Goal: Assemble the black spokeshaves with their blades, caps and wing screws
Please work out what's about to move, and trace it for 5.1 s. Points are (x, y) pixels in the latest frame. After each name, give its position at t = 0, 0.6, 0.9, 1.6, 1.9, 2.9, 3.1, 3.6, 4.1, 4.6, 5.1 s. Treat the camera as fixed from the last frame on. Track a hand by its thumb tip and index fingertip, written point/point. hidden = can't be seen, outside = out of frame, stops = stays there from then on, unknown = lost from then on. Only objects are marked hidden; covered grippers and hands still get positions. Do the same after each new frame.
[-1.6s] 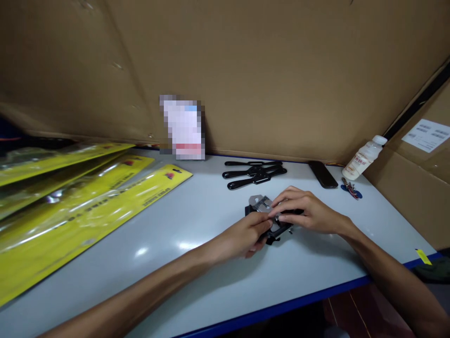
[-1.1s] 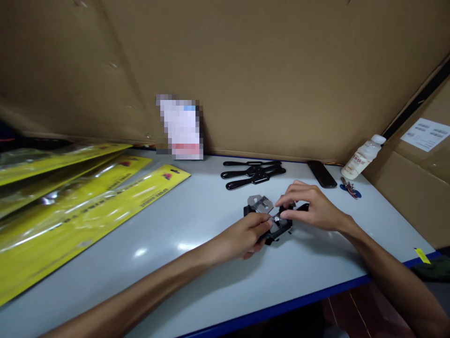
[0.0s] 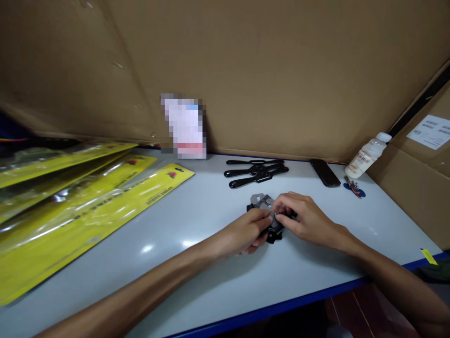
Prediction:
black spokeshave with blade: (276, 223) (280, 219) (267, 203) (271, 205) (272, 206) (280, 221) stops
silver wing screw: (274, 213) (292, 186) (302, 181) (296, 186) (296, 186) (296, 186) (296, 186) (296, 185) (296, 184) (306, 181) (287, 201)
black cap plate: hidden (291, 212) (291, 212) (288, 209) (291, 206) (281, 215) stops
left hand: (279, 217)/(272, 226) (277, 217)/(268, 225) (267, 203)/(262, 212) (269, 204)/(270, 211) (267, 205)/(271, 209) (279, 217)/(272, 228) (281, 216)/(273, 228) (279, 217)/(271, 227) (282, 217)/(269, 227) stops
right hand: (279, 216)/(274, 217) (293, 184)/(292, 187) (303, 180)/(300, 181) (290, 214)/(294, 207) (293, 210)/(301, 207) (286, 206)/(284, 211) (281, 212)/(277, 219) (298, 187)/(293, 190) (296, 189)/(295, 183) (308, 182)/(307, 183) (289, 197)/(291, 202)

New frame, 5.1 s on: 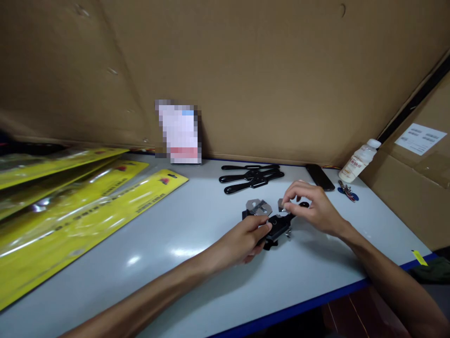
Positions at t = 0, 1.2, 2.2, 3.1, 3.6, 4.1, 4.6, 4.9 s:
silver wing screw: (283, 207) (275, 218) (271, 221) (271, 219) (274, 221) (271, 219) (269, 222) (274, 221)
left hand: (278, 224)/(266, 235) (277, 224)/(273, 231) (275, 226)/(277, 229) (276, 228)/(279, 229) (276, 226)/(278, 230) stops
right hand: (285, 202)/(287, 207) (275, 219)/(275, 217) (272, 220)/(272, 226) (275, 218)/(276, 224) (273, 214)/(281, 221) (271, 213)/(277, 221) (270, 219)/(269, 223) (273, 215)/(277, 222)

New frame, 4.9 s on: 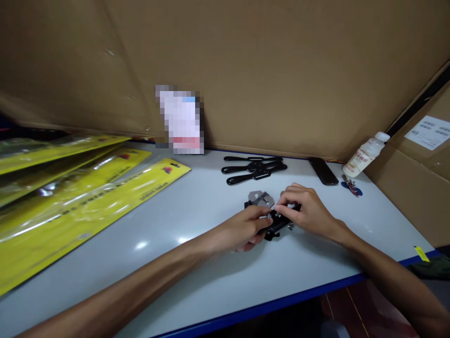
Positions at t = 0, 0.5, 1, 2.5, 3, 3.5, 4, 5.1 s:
black spokeshave with blade: (278, 221) (278, 222) (281, 220) (277, 224) (277, 225) (277, 225) (278, 225) (293, 217)
left hand: (274, 220)/(277, 223) (277, 223)/(278, 226) (276, 217)/(281, 212) (278, 221)/(283, 217) (277, 222)/(285, 219) (275, 222)/(284, 216) (274, 222)/(283, 218) (276, 207)/(279, 203)
right hand: (275, 206)/(280, 214) (274, 212)/(282, 221) (279, 215)/(271, 212) (276, 210)/(285, 222) (274, 215)/(287, 228) (272, 216)/(285, 230) (273, 215)/(284, 227) (276, 198)/(296, 216)

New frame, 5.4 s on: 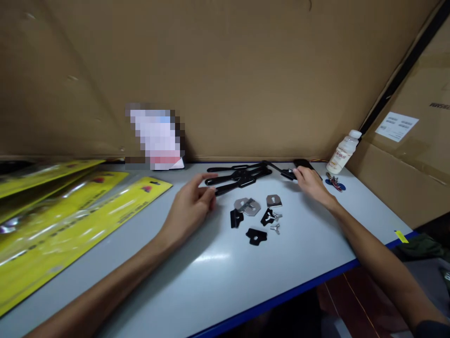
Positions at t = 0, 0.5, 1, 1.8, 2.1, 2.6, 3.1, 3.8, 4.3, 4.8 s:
black spokeshave body: (245, 181) (243, 180) (232, 193) (235, 192) (232, 177) (252, 200) (251, 202) (251, 204) (252, 206) (260, 217)
slotted steel blade: (274, 200) (274, 200) (274, 200) (276, 195) (275, 185) (256, 206) (248, 200) (247, 202) (249, 204) (255, 215)
silver wing screw: (270, 217) (270, 217) (270, 217) (270, 217) (270, 217) hidden hidden (269, 219) (269, 216) (265, 196)
left hand: (218, 188)/(221, 176) (224, 195)/(228, 185) (221, 200)/(214, 198) (225, 194)/(223, 207) (229, 183)/(223, 204) (249, 199)/(243, 216) (249, 202)/(244, 217) (246, 205)/(240, 218) (248, 207)/(242, 219) (257, 216)/(246, 227)
right hand: (294, 171)/(294, 180) (301, 179)/(299, 179) (280, 189)/(278, 186) (273, 200)/(280, 196) (268, 191)/(277, 192) (257, 204)/(267, 213) (264, 195)/(264, 200) (271, 220)/(268, 219) (271, 217)/(272, 217) (267, 197)/(268, 201)

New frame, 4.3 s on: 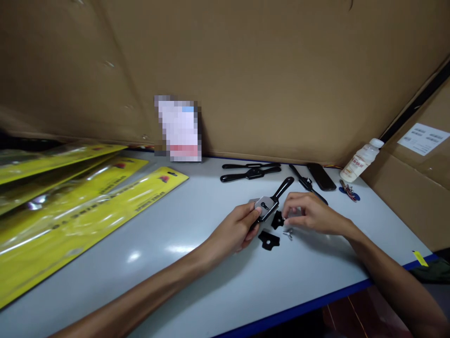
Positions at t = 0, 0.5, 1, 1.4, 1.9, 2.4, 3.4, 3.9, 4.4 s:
black spokeshave body: (267, 208) (274, 221) (256, 199) (260, 201) (266, 206) (267, 209) (265, 208) (268, 212) (270, 215)
slotted steel blade: (265, 207) (271, 218) (254, 197) (258, 198) (264, 205) (268, 213) hidden hidden hidden
black cap plate: (278, 221) (278, 221) (278, 221) (278, 219) (288, 204) (268, 207) (263, 205) (265, 209) (267, 212)
silver wing screw: (284, 221) (282, 200) (291, 203) hidden hidden hidden (290, 200) (295, 204) (280, 203)
left hand: (263, 209)/(257, 221) (272, 219)/(261, 229) (254, 200)/(246, 212) (259, 202)/(252, 213) (266, 207)/(258, 218) (266, 210)/(261, 221) (264, 208)/(254, 223) (265, 211)/(256, 224) (268, 213)/(261, 229)
right hand: (285, 222)/(287, 222) (284, 202)/(285, 205) (292, 200)/(291, 201) (282, 225)/(274, 218) (284, 200)/(291, 204) (271, 206)/(285, 215) (296, 195)/(303, 203) (296, 208)/(293, 209) (281, 204)/(280, 206)

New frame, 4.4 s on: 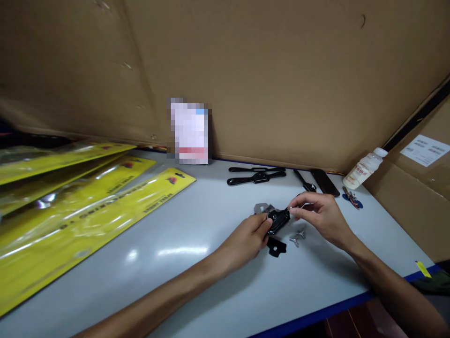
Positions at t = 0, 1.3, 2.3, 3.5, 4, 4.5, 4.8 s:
black spokeshave body: (278, 221) (277, 225) (277, 231) stops
black cap plate: (276, 218) (275, 224) (276, 228) stops
silver wing screw: (290, 209) (272, 217) (275, 218) (277, 221) (273, 220) (276, 221) (275, 223)
left hand: (276, 219)/(269, 235) (278, 224)/(283, 220) (276, 227)/(285, 220) (279, 227)/(285, 223) (280, 227)/(286, 225) (278, 228)/(286, 225) (275, 229)/(286, 227)
right hand: (290, 211)/(289, 212) (274, 217)/(276, 220) (273, 221)/(279, 224) (280, 220)/(280, 229) (279, 224)/(276, 229) stops

